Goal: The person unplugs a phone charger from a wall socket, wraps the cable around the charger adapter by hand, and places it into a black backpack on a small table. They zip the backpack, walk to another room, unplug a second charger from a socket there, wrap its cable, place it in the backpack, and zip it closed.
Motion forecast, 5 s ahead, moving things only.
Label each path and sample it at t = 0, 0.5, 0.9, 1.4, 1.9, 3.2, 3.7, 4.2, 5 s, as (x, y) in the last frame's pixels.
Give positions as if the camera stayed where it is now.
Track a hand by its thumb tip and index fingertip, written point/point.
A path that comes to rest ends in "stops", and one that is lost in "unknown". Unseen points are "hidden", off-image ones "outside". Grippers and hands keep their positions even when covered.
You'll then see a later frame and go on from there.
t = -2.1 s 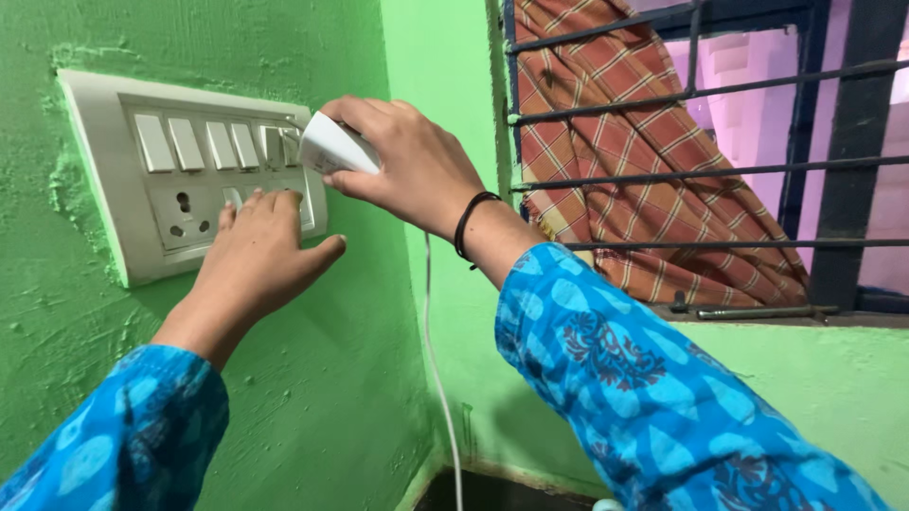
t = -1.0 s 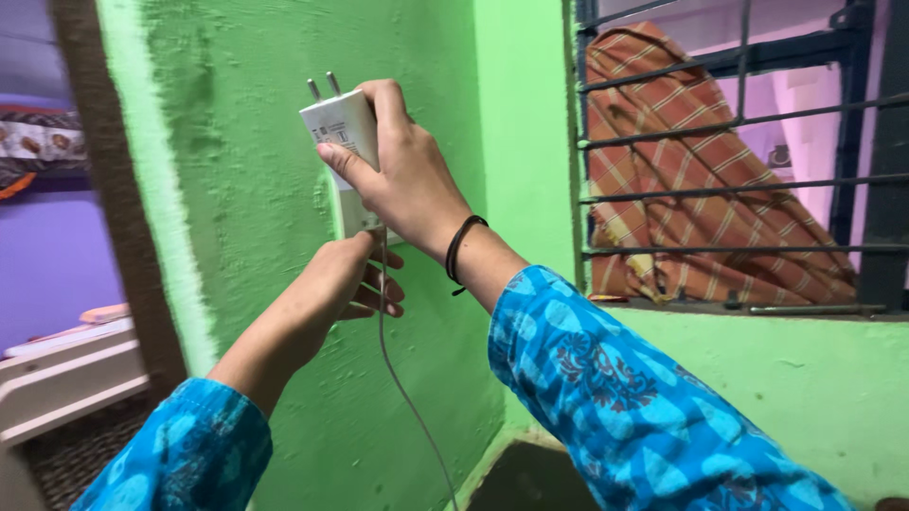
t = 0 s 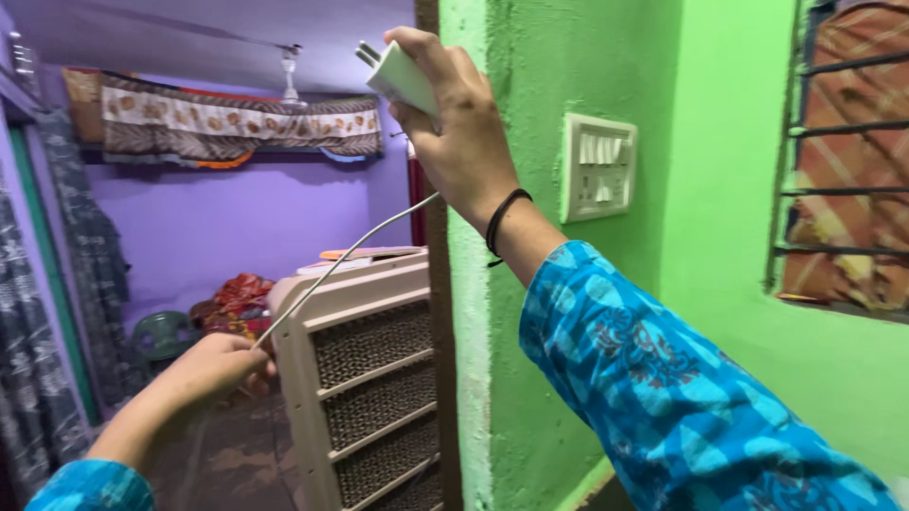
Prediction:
white phone charger with cable: (405, 82) (303, 154) (256, 192) (218, 221) (179, 218) (158, 225) (153, 225) (165, 224) (192, 217)
left hand: (266, 353)/(273, 371) (139, 286)/(147, 296) (157, 224)/(199, 234) (148, 210)/(181, 214) (103, 201)/(142, 206) (134, 232)/(123, 210) (130, 235)/(122, 212) (144, 235)/(137, 216) (177, 227)/(171, 210)
right hand: (395, 105)/(392, 39) (295, 171)/(299, 123) (247, 190)/(258, 164) (212, 212)/(219, 209) (175, 209)/(185, 208) (151, 232)/(159, 214) (148, 232)/(154, 216) (162, 229)/(164, 216) (190, 221)/(189, 211)

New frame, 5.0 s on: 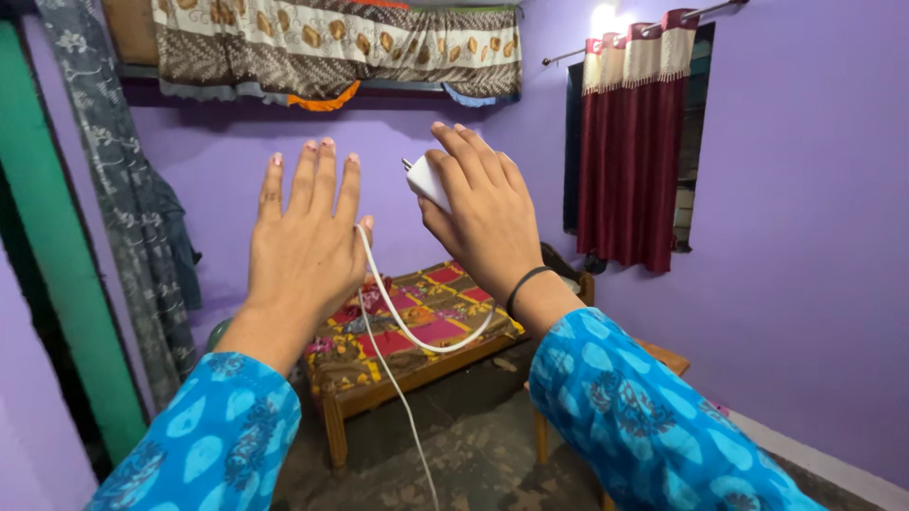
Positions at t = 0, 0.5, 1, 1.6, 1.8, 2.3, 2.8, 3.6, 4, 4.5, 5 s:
white phone charger with cable: (429, 182) (402, 176) (408, 180) (423, 165) (418, 165) (412, 164) (428, 174) (458, 166) (467, 164) (480, 164) (498, 159)
left hand: (367, 223)/(349, 156) (351, 198)/(341, 150) (364, 199)/(359, 163) (387, 181)/(382, 153) (388, 179)/(384, 154) (388, 176)/(385, 153) (408, 182)/(407, 162) (441, 172)/(439, 156) (454, 170)/(453, 155) (468, 169)/(467, 155) (487, 166)/(486, 154)
right hand: (426, 199)/(432, 156) (398, 188)/(401, 156) (405, 189)/(407, 166) (420, 172)/(422, 154) (414, 171)/(416, 156) (408, 170)/(408, 156) (425, 179)/(427, 166) (455, 169)/(456, 159) (463, 167)/(463, 157) (476, 167)/(476, 159) (494, 162)/(494, 154)

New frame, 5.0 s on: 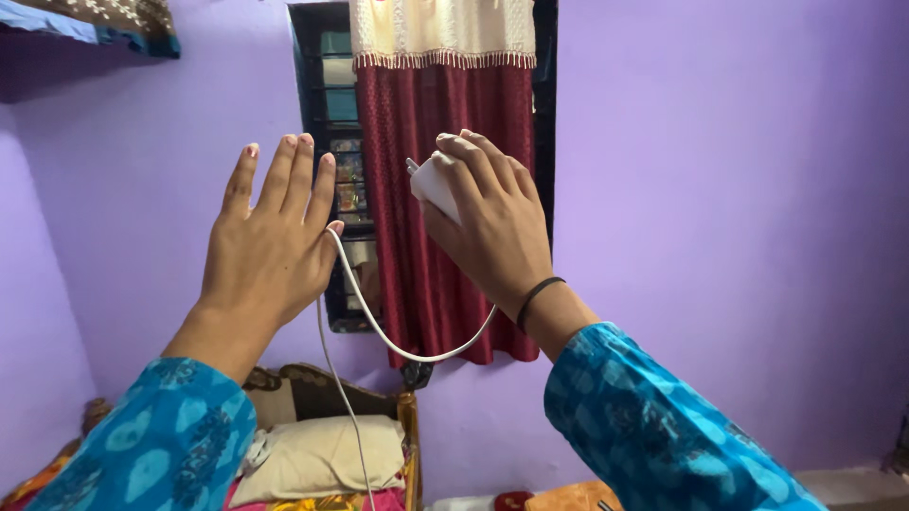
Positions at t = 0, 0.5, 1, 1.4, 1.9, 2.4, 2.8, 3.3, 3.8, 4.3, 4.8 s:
white phone charger with cable: (436, 186) (442, 180) (463, 185) (498, 193) (570, 203) (635, 205) (676, 221) (731, 234) (747, 216) (754, 200) (711, 209)
left hand: (337, 224)/(325, 157) (371, 199)/(363, 149) (406, 201)/(401, 161) (449, 211)/(444, 176) (527, 217)/(525, 186) (592, 215)/(591, 186) (640, 236)/(641, 213) (625, 325)/(668, 328) (715, 256)/(742, 249) (699, 285)/(696, 291) (679, 216)/(691, 219)
right hand: (425, 199)/(435, 156) (435, 191)/(439, 156) (455, 193)/(461, 169) (486, 199)/(494, 176) (559, 209)/(567, 185) (624, 210)/(631, 188) (655, 224)/(668, 201) (715, 223)/(745, 222) (739, 205)/(776, 207) (721, 202)/(745, 178) (716, 220)/(699, 192)

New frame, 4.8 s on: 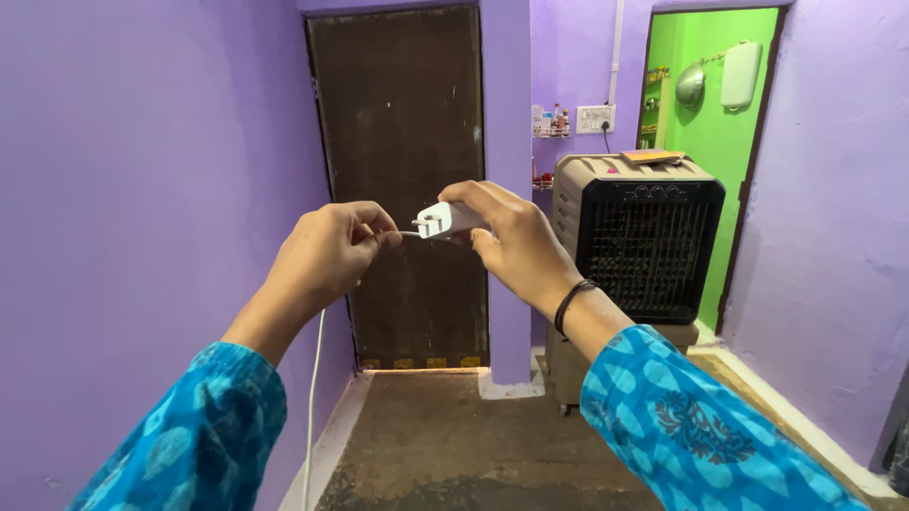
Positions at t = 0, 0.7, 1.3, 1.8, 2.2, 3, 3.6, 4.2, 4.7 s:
white phone charger with cable: (449, 219) (445, 249) (476, 154) (474, 195) (480, 229) (432, 173) (462, 191) (439, 244) (456, 153)
left hand: (381, 239)/(393, 238) (420, 201)/(413, 208) (434, 268)/(444, 283) (461, 333)/(455, 344) (424, 273)/(410, 293) (399, 256)/(416, 259) (413, 293)/(399, 302) (379, 206)/(381, 202) (407, 269)/(405, 281)
right hand: (475, 233)/(447, 194) (464, 255)/(441, 220) (495, 151)/(511, 131) (487, 212)/(500, 177) (523, 225)/(482, 207) (462, 205)/(458, 156) (471, 210)/(480, 169) (463, 249)/(435, 212) (479, 179)/(483, 136)

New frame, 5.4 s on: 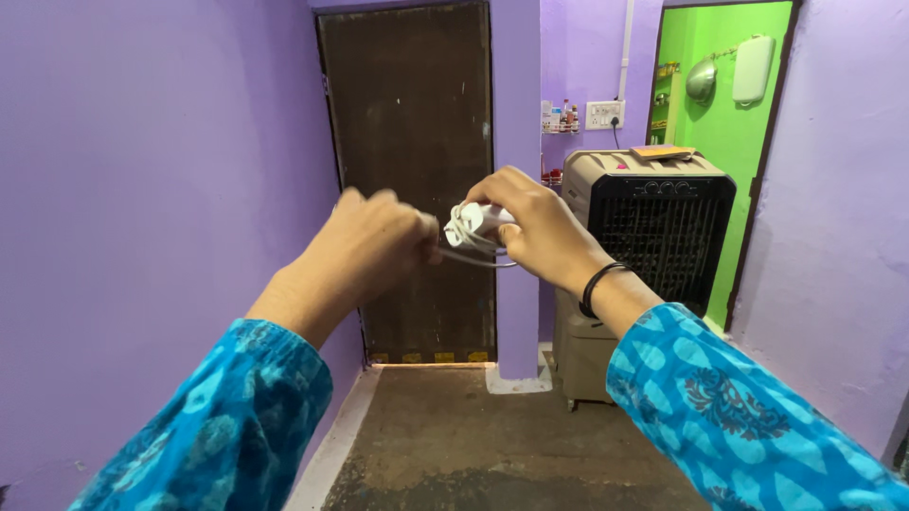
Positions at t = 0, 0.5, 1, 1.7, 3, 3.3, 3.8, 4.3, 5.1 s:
white phone charger with cable: (474, 227) (460, 241) (453, 226) (449, 216) (449, 234) (445, 231) (441, 233) (443, 237) (456, 237)
left hand: (426, 251)/(422, 257) (399, 206)/(432, 194) (419, 194)/(438, 172) (456, 197)/(434, 196) (396, 206)/(399, 207) (400, 196)/(402, 200) (393, 195)/(396, 203) (397, 201)/(396, 205) (441, 206)/(436, 227)
right hand: (507, 228)/(475, 203) (499, 236)/(454, 205) (471, 223)/(454, 183) (487, 170)/(457, 159) (460, 197)/(436, 185) (457, 193)/(431, 181) (451, 197)/(425, 178) (450, 204)/(431, 180) (470, 206)/(457, 173)

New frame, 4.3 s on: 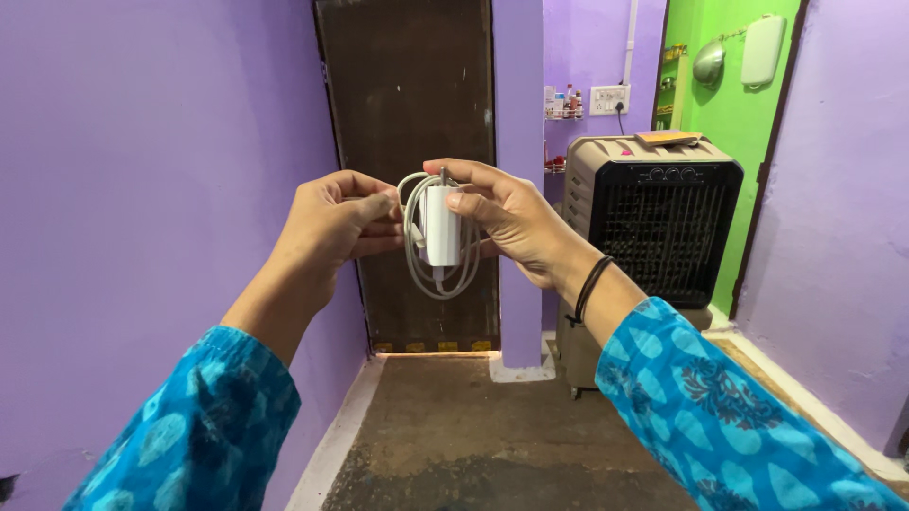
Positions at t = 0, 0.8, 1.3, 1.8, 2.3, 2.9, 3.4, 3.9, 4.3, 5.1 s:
white phone charger with cable: (442, 227) (455, 227) (482, 265) (493, 329) (487, 390) (481, 461) outside outside outside outside
left hand: (394, 190)/(394, 194) (440, 195)/(435, 217) (475, 239)/(484, 268) (477, 308)/(491, 327) (473, 372)/(483, 387) (470, 443)/(478, 454) (475, 503)/outside outside outside outside
right hand: (448, 193)/(429, 168) (469, 195)/(456, 161) (498, 237)/(488, 225) (506, 305)/(488, 311) (487, 384)/(481, 369) (479, 455)/(481, 442) outside/(487, 498) outside outside outside

